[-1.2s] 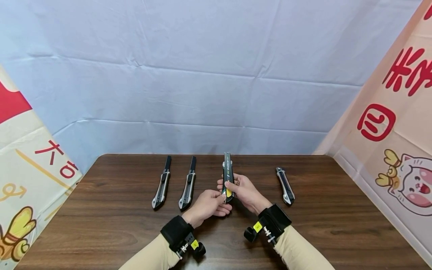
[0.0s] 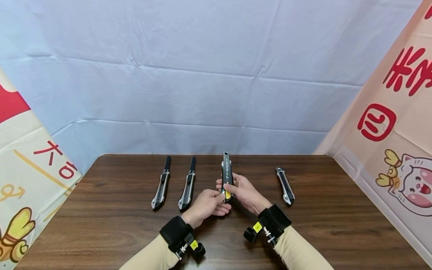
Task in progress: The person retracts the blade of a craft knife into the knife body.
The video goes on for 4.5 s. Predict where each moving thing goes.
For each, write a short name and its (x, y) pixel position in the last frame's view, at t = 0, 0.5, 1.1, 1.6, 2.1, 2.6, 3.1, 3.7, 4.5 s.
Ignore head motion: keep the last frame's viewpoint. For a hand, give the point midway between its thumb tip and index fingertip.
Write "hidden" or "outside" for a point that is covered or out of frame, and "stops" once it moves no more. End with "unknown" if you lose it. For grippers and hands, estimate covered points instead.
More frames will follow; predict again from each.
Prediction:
black craft knife with yellow slider: (227, 177) (227, 177) (233, 179) (245, 180) (256, 182) (263, 185) stops
left hand: (232, 198) (232, 197) (238, 197) (250, 199) (254, 198) (252, 199) (251, 199) (247, 199) (212, 186)
right hand: (227, 180) (228, 179) (236, 180) (248, 182) (260, 185) (268, 185) (270, 188) (272, 185) (234, 183)

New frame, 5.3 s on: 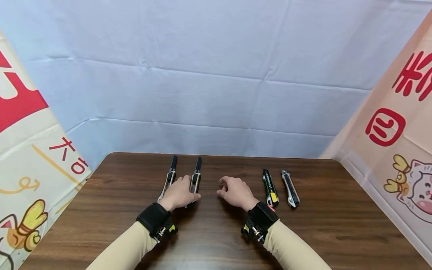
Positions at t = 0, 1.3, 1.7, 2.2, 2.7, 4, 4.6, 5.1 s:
silver and black craft knife: (195, 184) (201, 180) (211, 181) (222, 186) (224, 187) (238, 189) stops
left hand: (200, 187) (204, 186) (215, 188) (223, 191) (228, 193) (240, 203) stops
right hand: (223, 187) (222, 185) (223, 181) (225, 183) (227, 183) (239, 175) stops

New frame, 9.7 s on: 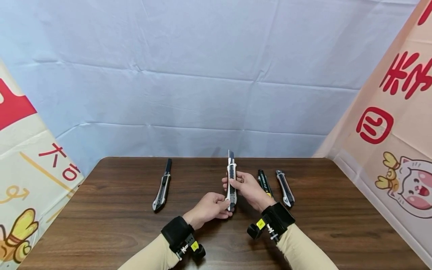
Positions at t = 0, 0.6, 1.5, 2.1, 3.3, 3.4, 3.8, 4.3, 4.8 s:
silver and black craft knife: (232, 185) (231, 187) (230, 186) (230, 186) (230, 185) (230, 185) (229, 186) (233, 187) (239, 192)
right hand: (233, 177) (232, 182) (232, 183) (232, 184) (231, 185) (231, 185) (232, 186) (236, 187) (245, 190)

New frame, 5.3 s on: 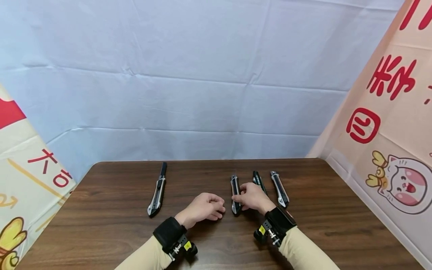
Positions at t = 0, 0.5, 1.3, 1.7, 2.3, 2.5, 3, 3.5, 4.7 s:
silver and black craft knife: (158, 194) (158, 194) (159, 190) (158, 190) (161, 191) (164, 190) (177, 187) (201, 192) (211, 196)
left hand: (228, 203) (222, 195) (175, 183) (167, 189) (167, 194) (170, 191) (184, 188) (208, 193) (215, 211)
right hand: (240, 193) (243, 192) (218, 188) (206, 194) (204, 197) (206, 197) (208, 194) (207, 190) (213, 179)

